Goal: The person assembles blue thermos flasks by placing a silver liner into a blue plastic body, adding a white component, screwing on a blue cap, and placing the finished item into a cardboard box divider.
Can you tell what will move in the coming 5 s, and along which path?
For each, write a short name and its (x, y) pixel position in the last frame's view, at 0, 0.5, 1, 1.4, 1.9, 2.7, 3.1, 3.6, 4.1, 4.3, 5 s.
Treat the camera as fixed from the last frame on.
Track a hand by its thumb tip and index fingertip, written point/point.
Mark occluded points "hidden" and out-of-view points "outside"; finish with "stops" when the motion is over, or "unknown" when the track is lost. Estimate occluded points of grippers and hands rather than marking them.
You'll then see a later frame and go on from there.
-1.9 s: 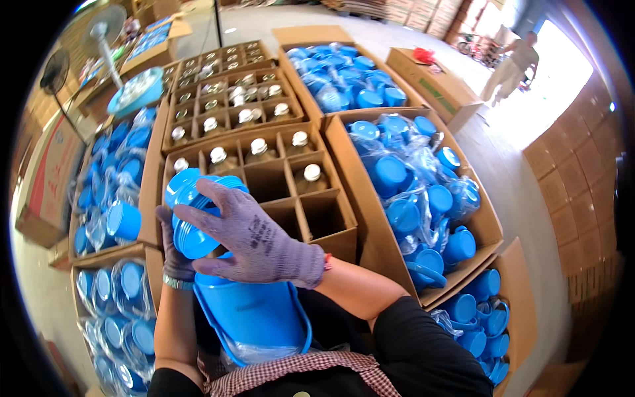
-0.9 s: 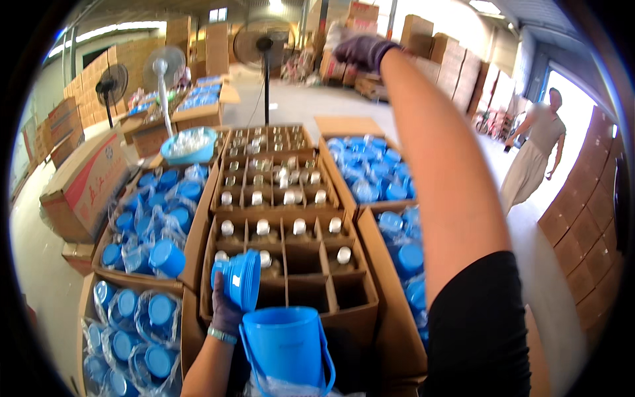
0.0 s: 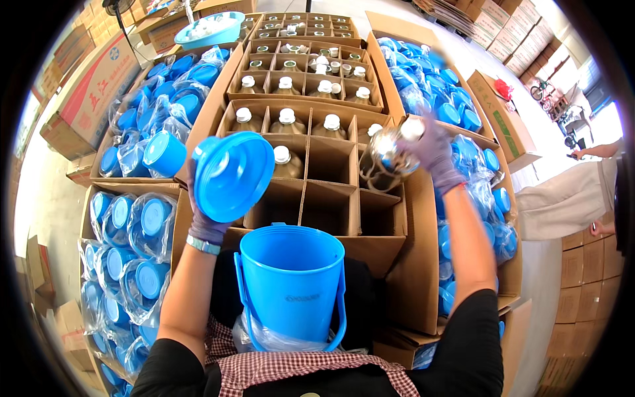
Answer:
blue thermos body with handle: (291, 286) (291, 286) (291, 286) (291, 286) (291, 286) (295, 296) (290, 299) (296, 296) (297, 302) (303, 302) (297, 319)
blue thermos shoulder cap: (232, 176) (205, 163) (175, 231) (278, 159) (291, 205) (292, 214) (287, 220) (298, 221) (296, 242) (305, 234) (290, 248)
silver liner with white stopper: (389, 157) (367, 103) (296, 178) (296, 237) (298, 249) hidden hidden hidden hidden hidden hidden
left hand: (190, 159)/(227, 143) (233, 121)/(256, 118) (183, 178)/(194, 166) (242, 131)/(278, 132) (261, 163)/(289, 170) (277, 212)/(294, 189) (272, 227)/(280, 190) (289, 238)/(282, 193) (284, 207)/(308, 210) (288, 198)/(311, 202) (213, 234)/(249, 246)
right hand: (396, 140)/(418, 109) outside (297, 77)/(302, 72) (289, 209)/(293, 197) (306, 183)/(304, 159) (303, 211)/(308, 161) (308, 221)/(306, 173) (330, 232)/(313, 173) (304, 222)/(322, 155) (296, 204)/(288, 153) (348, 294)/(346, 275)

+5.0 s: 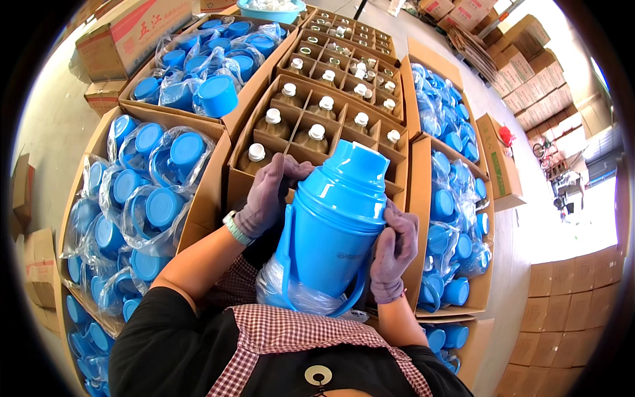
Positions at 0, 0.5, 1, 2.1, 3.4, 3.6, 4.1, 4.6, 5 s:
blue thermos body with handle: (322, 256) (332, 248) (328, 260) (312, 345) (317, 346) (320, 321) (329, 324) (324, 314) (357, 322)
blue thermos shoulder cap: (347, 184) (362, 177) (407, 204) (357, 335) (360, 344) (381, 293) (394, 299) (401, 322) (425, 279)
left hand: (283, 159)/(306, 179) (328, 195)/(328, 179) (344, 161)/(353, 167) (289, 316)/(345, 225) (284, 320)/(329, 223) (304, 283)/(300, 205) (324, 314)/(316, 225) (274, 289)/(283, 253) (233, 218)/(241, 178)
right hand: (385, 226)/(382, 215) (392, 203)/(386, 197) (408, 194)/(401, 149) (372, 359)/(366, 294) (376, 336)/(382, 295) (382, 281)/(384, 242) (394, 283)/(407, 250) (399, 306)/(424, 263) (419, 267)/(435, 231)

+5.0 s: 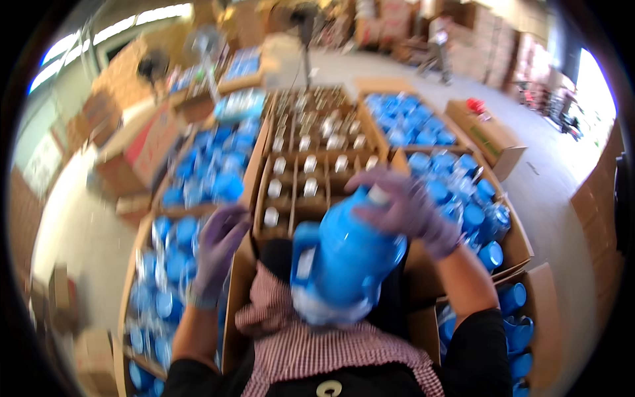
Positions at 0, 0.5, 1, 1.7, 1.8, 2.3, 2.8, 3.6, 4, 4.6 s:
blue thermos body with handle: (340, 273) (325, 275) (333, 288) (336, 293) (339, 289) (313, 271) (305, 216) (304, 220) (311, 226) (309, 221)
blue thermos shoulder cap: (369, 220) (349, 220) (345, 242) (345, 250) (349, 247) (307, 211) (205, 174) (207, 177) (218, 179) (217, 177)
left hand: (244, 232)/(244, 213) (291, 287)/(300, 262) (287, 256)/(291, 249) (266, 221)/(271, 198) (269, 275)/(279, 244) (260, 246)/(272, 228) (207, 227)/(228, 207) (224, 237)/(235, 221) (221, 232)/(240, 218) (225, 224)/(243, 211)
right hand: (355, 213)/(355, 187) (344, 209)/(344, 184) (325, 234)/(329, 198) (325, 242)/(332, 205) (328, 242)/(334, 205) (356, 235)/(367, 172) (364, 251)/(371, 237) (366, 232)/(350, 233) (368, 238)/(369, 229) (357, 261)/(366, 237)

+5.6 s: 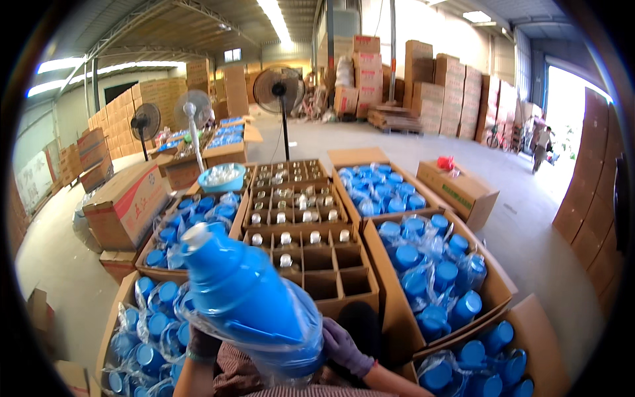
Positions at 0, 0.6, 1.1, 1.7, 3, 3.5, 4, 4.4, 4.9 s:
blue thermos body with handle: (268, 323) (360, 350) (364, 349) (372, 362) (359, 365) (370, 365) (293, 355) (321, 343) (313, 342)
blue thermos shoulder cap: (218, 266) (311, 326) (315, 354) (316, 363) (294, 362) (321, 366) (344, 353) (377, 348) (392, 359)
left hand: (196, 307)/(202, 297) (282, 334)/(287, 298) (278, 366)/(281, 327) (280, 377)/(286, 332) (273, 368)/(283, 334) (282, 372)/(289, 331) (294, 366)/(293, 319) (333, 369)/(341, 324) (347, 374)/(358, 341)
right hand: (323, 330)/(318, 319) (362, 335)/(349, 323) (370, 366)/(388, 320) (407, 345)/(401, 342) (398, 351)/(392, 352) (381, 375)/(401, 334) (386, 388)/(412, 326) (377, 376)/(405, 322) (388, 383)/(412, 342)

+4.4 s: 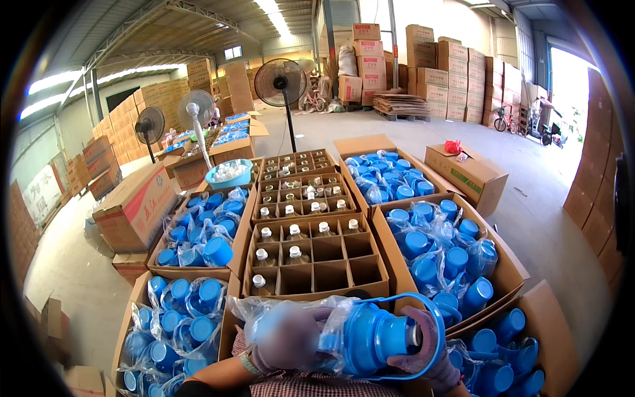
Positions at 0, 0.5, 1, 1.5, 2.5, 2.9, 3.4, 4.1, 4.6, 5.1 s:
blue thermos body with handle: (322, 332) (316, 331) (358, 295) (504, 263) (480, 286) (485, 286) (492, 287) stops
blue thermos shoulder cap: (380, 337) (398, 348) (424, 341) (538, 277) (495, 283) stops
blue cup lid: (484, 253) (484, 253) (484, 253) (484, 253) (484, 253) (481, 249) (505, 254) (503, 278) stops
blue thermos body with handle: hidden hidden hidden hidden (472, 257) (472, 257) (472, 257) (480, 248) (350, 244) (316, 339)
blue thermos shoulder cap: hidden hidden hidden hidden hidden hidden (481, 252) (489, 231) (406, 193) (334, 273)
left hand: (337, 359)/(345, 313) (353, 364)/(365, 329) (394, 340)/(411, 319) (364, 322)/(376, 308) (299, 281)/(303, 271) (299, 281)/(304, 271) (301, 278)/(304, 268) (287, 281)/(291, 269) (314, 307)/(299, 228) (312, 348)/(304, 304)
right hand: (383, 367)/(411, 310) (395, 373)/(420, 331) (415, 355)/(421, 340) (537, 282)/(555, 270) (489, 285)/(495, 278) (481, 249)/(486, 241) (501, 259)/(514, 240) (496, 224)/(493, 219) (444, 164)/(449, 160) (340, 336)/(300, 325)

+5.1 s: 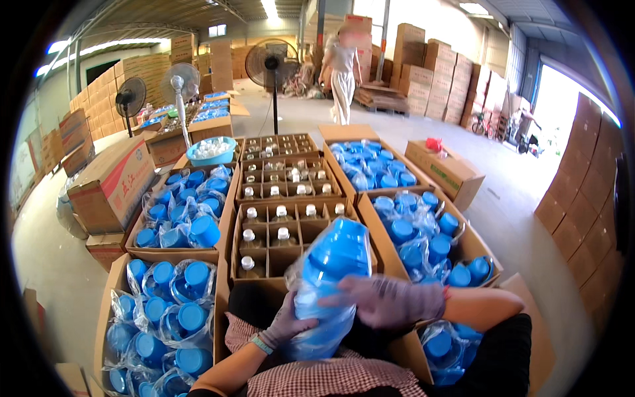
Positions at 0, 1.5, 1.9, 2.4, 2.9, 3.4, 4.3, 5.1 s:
blue thermos body with handle: (319, 318) (304, 297) (304, 297) (304, 297) (304, 297) (304, 297) (304, 297) (305, 289)
blue thermos shoulder cap: (340, 250) (301, 243) (299, 238) (270, 221) (231, 231) (231, 219) (283, 219) (299, 237)
silver liner with white stopper: (284, 239) (284, 239) (284, 239) (281, 238) (279, 237) (290, 171) (296, 245) hidden
left hand: (317, 327)/(304, 283) (252, 232)/(261, 229) (267, 231)/(284, 234) (241, 212)/(263, 210) (206, 230)/(222, 222) (208, 200)/(243, 188) (264, 202)/(284, 208) (285, 227)/(300, 236)
right hand: (359, 311)/(323, 302) (362, 228)/(343, 228) (329, 228)/(314, 228) (290, 216)/(273, 198) (279, 242)/(277, 228) (302, 112)/(301, 104) (296, 230)/(298, 235) (300, 228)/(301, 211)

